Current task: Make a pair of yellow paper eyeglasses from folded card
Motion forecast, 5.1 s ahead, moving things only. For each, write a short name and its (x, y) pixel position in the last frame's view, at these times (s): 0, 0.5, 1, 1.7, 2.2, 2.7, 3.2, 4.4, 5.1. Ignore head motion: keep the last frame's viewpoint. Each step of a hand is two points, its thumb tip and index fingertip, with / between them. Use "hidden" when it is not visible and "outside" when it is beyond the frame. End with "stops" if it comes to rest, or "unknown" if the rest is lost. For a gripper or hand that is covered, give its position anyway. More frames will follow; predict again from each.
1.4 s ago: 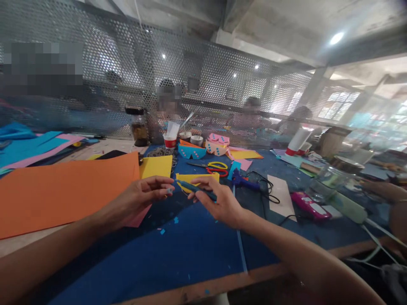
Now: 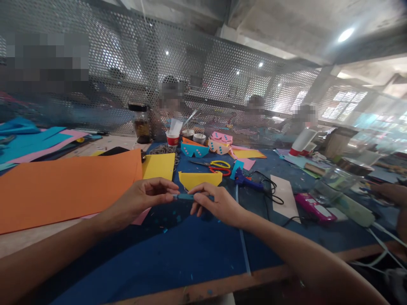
teal pen: (193, 197) (194, 197) (194, 201) (190, 177) (168, 170) hidden hidden (176, 167) (176, 167)
yellow paper eyeglasses: (200, 179) (200, 179) (200, 179) (200, 179) (200, 179) (202, 182) (195, 181) stops
blue hot glue gun: (247, 180) (247, 180) (247, 180) (247, 180) (247, 180) (246, 183) (255, 173) (218, 182) (218, 184)
left hand: (176, 197)/(176, 190) (181, 200)/(178, 194) (180, 200)/(182, 200) (172, 182)/(173, 181) (164, 170)/(164, 164) (183, 179)/(185, 173) (183, 178)/(181, 178) (177, 178)/(178, 178) (174, 175)/(174, 178)
right hand: (192, 195)/(189, 196) (188, 199)/(193, 198) (187, 201)/(192, 201) (209, 172)/(206, 172) (236, 160)/(234, 157) (251, 187)/(247, 173) (254, 175)/(253, 169) (211, 193)/(213, 193) (213, 195)/(220, 198)

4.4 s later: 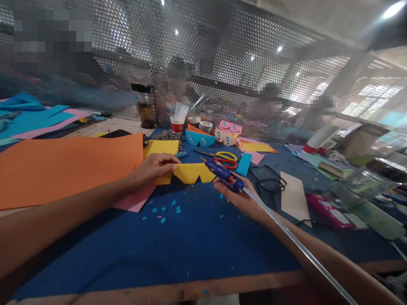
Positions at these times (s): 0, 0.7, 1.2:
right hand: (214, 185)/(217, 185) (216, 189)/(224, 192) (215, 191)/(231, 194)

